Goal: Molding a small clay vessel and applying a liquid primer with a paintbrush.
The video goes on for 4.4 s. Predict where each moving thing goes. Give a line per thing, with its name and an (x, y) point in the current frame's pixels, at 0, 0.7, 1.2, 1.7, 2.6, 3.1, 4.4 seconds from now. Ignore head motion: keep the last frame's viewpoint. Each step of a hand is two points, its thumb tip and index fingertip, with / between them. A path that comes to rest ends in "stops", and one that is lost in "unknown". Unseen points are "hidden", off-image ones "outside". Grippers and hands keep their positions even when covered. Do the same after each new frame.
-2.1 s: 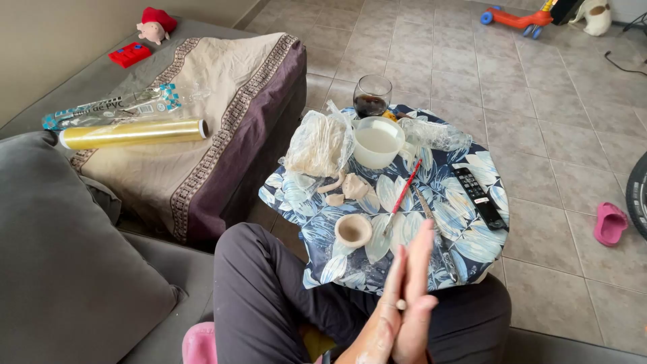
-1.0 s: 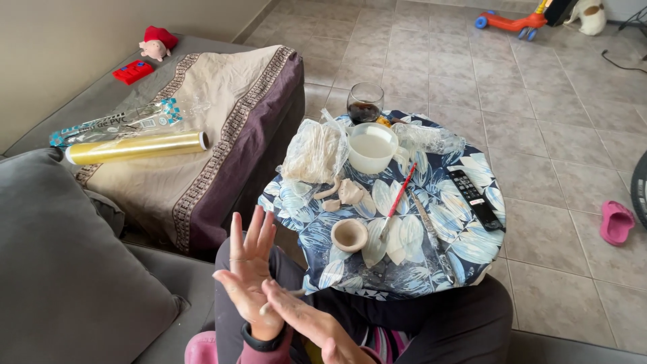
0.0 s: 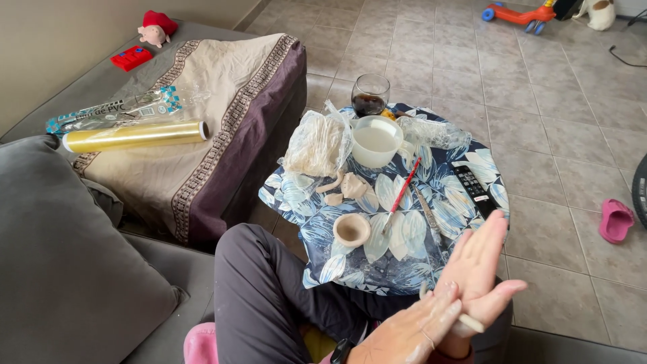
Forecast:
rolled clay coil: (460, 316) (316, 285) (283, 293) (396, 289) (322, 287) (281, 285) (383, 267)
left hand: (442, 340)/(458, 299) (303, 263)/(303, 214) (281, 261)/(266, 216) (382, 307)/(389, 253) (316, 265)/(326, 219) (248, 252)/(276, 212) (376, 267)/(372, 231)
right hand: (518, 289)/(492, 219) (351, 302)/(311, 252) (335, 319)/(285, 274) (423, 266)/(401, 217) (351, 290)/(320, 238) (318, 333)/(287, 274) (449, 241)/(411, 215)

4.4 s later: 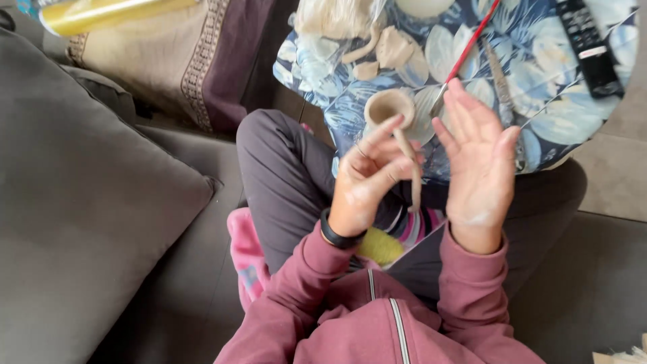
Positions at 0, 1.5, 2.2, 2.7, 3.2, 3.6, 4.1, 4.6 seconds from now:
rolled clay coil: (414, 167) (395, 130) (456, 157) (462, 169) (417, 137) (387, 129) (403, 131) (430, 132)
small clay pot: (389, 110) (389, 110) (389, 110) (389, 110) (389, 110) (389, 110) (389, 110) (375, 115)
left hand: (406, 168)/(401, 120) (329, 139)/(324, 112) (412, 194)/(414, 180) (402, 195)/(403, 161) (392, 145)/(380, 121) (389, 135)/(381, 125) (388, 135)/(383, 125) (387, 141)/(380, 131)
right hand: (519, 133)/(462, 93) (457, 145)/(466, 127) (519, 130)/(516, 98) (514, 132)/(529, 98) (414, 137)/(412, 131) (390, 125)/(386, 124) (394, 133)/(392, 110) (447, 140)/(452, 122)

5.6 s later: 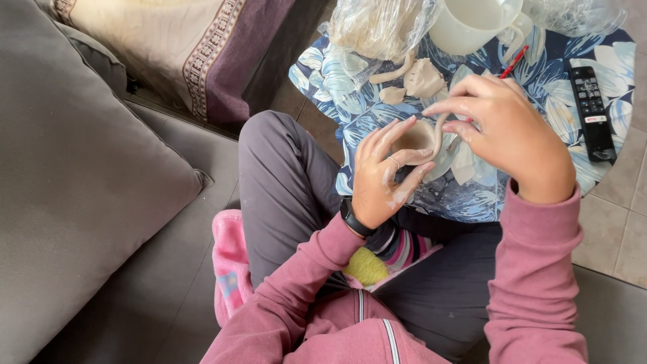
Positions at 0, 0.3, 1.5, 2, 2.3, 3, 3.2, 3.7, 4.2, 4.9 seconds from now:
rolled clay coil: (439, 131) (435, 122) (437, 104) (443, 112) (436, 129) (420, 120) (421, 123) (414, 124) (418, 125) (410, 125)
small clay pot: (412, 142) (414, 143) (420, 148) (419, 156) (415, 155) (418, 145) stops
left hand: (431, 169)/(428, 152) (433, 172)/(429, 155) (438, 172)/(418, 127) (418, 142)/(430, 115) (417, 124)/(433, 116) (419, 133)/(392, 119) (414, 131)/(390, 120) (407, 145)/(393, 142) (406, 153)/(401, 149) (406, 168)/(405, 157)
right hand: (445, 129)/(430, 115) (446, 125)/(421, 109) (439, 135)/(446, 131) (430, 142)/(436, 141) (435, 144)/(436, 145) (435, 138)/(439, 136) (434, 134)/(439, 133) (433, 129)/(439, 129) (423, 131)/(413, 113) (422, 124)/(418, 111)

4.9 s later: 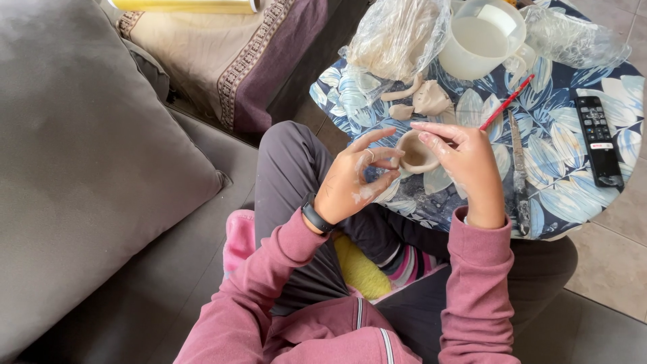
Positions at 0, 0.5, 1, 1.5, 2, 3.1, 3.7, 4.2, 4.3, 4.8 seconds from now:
rolled clay coil: (407, 135) (412, 136) (423, 132) (428, 135) hidden hidden hidden hidden hidden hidden
small clay pot: (417, 152) (420, 151) (423, 149) (424, 153) (418, 155) (412, 162) (400, 160) (405, 157) (408, 159) (412, 162)
red paintbrush: (503, 106) (503, 106) (503, 106) (503, 106) (503, 106) (485, 131) (482, 135) (584, 186) (554, 211) (527, 219)
left hand: (401, 173)/(400, 162) (413, 163)/(388, 175) (414, 169)/(411, 153) (422, 170)/(410, 158) (417, 183)/(424, 127) (426, 183)/(423, 166) (419, 178)/(414, 167) (418, 178)/(415, 165) (423, 182)/(419, 165) (422, 186)/(425, 168)
right hand: (421, 137)/(417, 125) (425, 137)/(420, 126) (412, 166)/(416, 153) (414, 169)/(423, 168) (421, 169)/(434, 141) (445, 171)/(458, 177) (474, 161)/(476, 167) (518, 180)/(530, 172) (503, 189)/(515, 182) (482, 193)/(486, 189)

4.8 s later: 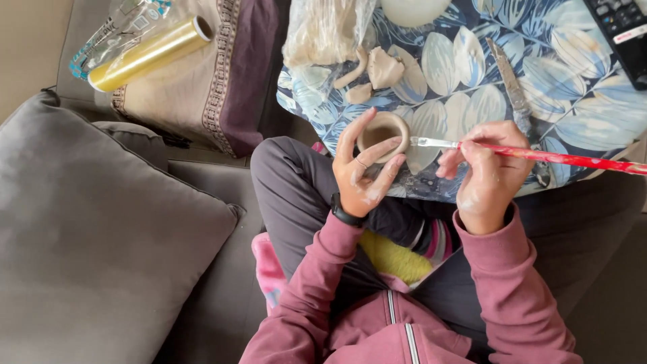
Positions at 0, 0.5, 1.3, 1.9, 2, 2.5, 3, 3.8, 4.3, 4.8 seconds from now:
small clay pot: (383, 138) (383, 135) (381, 134) (383, 132) (382, 131) (381, 131) (377, 133) (387, 137) (399, 130) (398, 129)
red paintbrush: (541, 156) (537, 153) (517, 133) (538, 128) (536, 127) (539, 128) (545, 136) (555, 153) (550, 179) (541, 165)
left hand: (404, 158)/(397, 140) (405, 156)/(397, 140) (403, 156)/(396, 138) (404, 155)/(396, 135) (403, 156)/(396, 135) (415, 165)/(389, 125) (413, 148)/(387, 131) (401, 165)/(398, 153) (418, 163)/(403, 142) (420, 154)/(409, 139)
right hand: (473, 144)/(474, 139) (477, 142)/(477, 138) (476, 133)/(476, 124) (481, 128)/(481, 119) (473, 127)/(474, 121) (462, 128)/(463, 122) (467, 119)/(466, 120) (484, 126)/(484, 122) (496, 145)/(482, 139) (474, 156)/(472, 146)

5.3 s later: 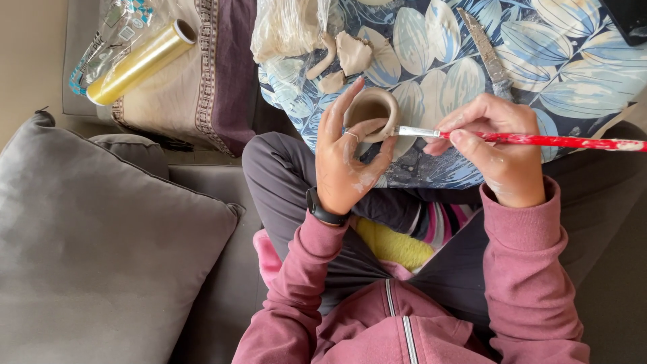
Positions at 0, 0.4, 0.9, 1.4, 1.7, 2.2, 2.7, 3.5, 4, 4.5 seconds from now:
small clay pot: (371, 114) (373, 115) (368, 115) (369, 116) (373, 115) (374, 111) (378, 130) stops
red paintbrush: (526, 140) (526, 141) (523, 136) (523, 135) (527, 140) (533, 131) (556, 152) stops
left hand: (394, 142)/(386, 125) (395, 142)/(388, 126) (387, 147)/(380, 133) (379, 149)/(383, 132) (385, 149)/(385, 119) (395, 142)/(393, 122) (418, 167)/(393, 133) (400, 164)/(392, 148) (388, 158)/(393, 147) (387, 162)/(392, 143)
right hand: (451, 138)/(452, 132) (460, 134)/(459, 133) (453, 131)/(452, 125) (458, 131)/(456, 126) (455, 134)/(456, 132) (479, 126)/(476, 122) (475, 143)/(461, 143) (479, 145)/(469, 143) stops

